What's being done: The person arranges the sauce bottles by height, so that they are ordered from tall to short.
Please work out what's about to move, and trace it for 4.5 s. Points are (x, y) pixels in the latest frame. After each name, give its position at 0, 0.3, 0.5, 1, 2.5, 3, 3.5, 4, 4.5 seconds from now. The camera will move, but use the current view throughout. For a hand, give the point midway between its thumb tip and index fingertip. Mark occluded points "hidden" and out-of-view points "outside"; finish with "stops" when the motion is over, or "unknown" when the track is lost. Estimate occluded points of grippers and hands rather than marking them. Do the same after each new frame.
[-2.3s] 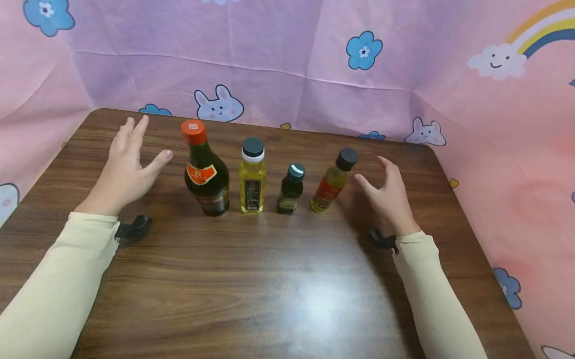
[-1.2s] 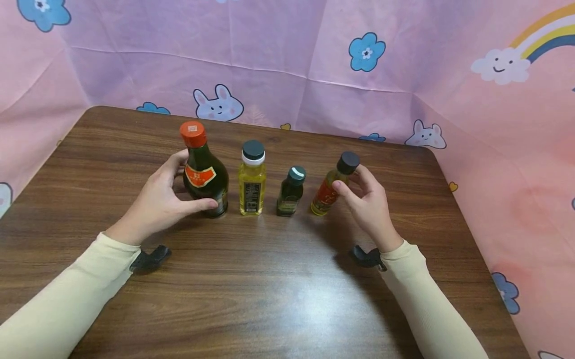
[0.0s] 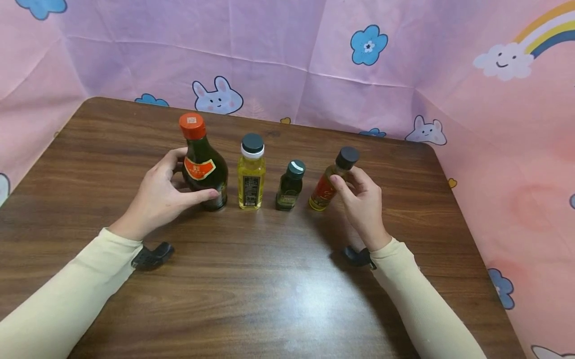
large dark bottle with red cap: (205, 170) (204, 168) (203, 165) (199, 144) (215, 115) (214, 114) stops
left hand: (198, 172) (197, 171) (196, 168) (193, 148) (205, 115) stops

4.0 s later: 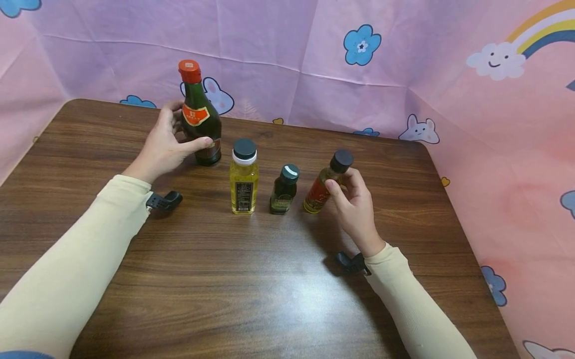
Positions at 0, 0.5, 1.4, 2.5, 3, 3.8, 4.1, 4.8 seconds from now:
square yellow oil bottle with black label: (243, 179) (243, 179) (243, 179) (243, 179) (244, 179) (242, 178) (245, 164) (247, 137)
left hand: (190, 119) (190, 119) (168, 145) (235, 175) (234, 175) (232, 172) (233, 156) (236, 129)

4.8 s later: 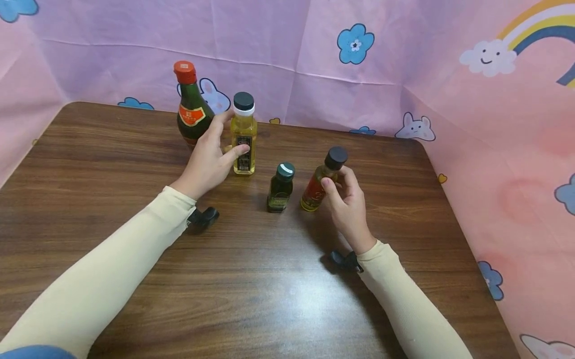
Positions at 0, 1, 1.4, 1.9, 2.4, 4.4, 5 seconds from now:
slim oil bottle with red label: (322, 182) (322, 181) (321, 181) (321, 181) (321, 182) (289, 144) (289, 144)
right hand: (316, 173) (316, 173) (317, 173) (317, 173) (317, 173) (280, 135) (295, 134)

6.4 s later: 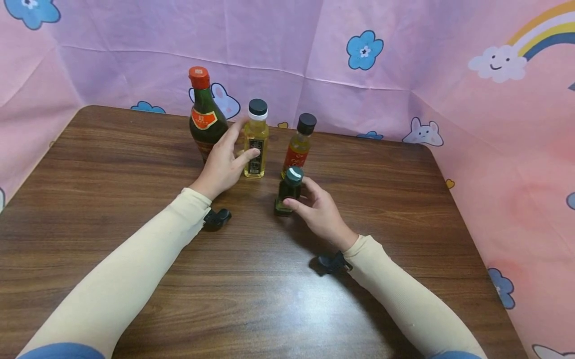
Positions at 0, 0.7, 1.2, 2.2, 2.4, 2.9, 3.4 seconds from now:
small dark green bottle: (288, 192) (289, 194) (309, 187) (333, 158) stops
right hand: (277, 189) (278, 190) (298, 183) (324, 150) (322, 152) (324, 154) (321, 157)

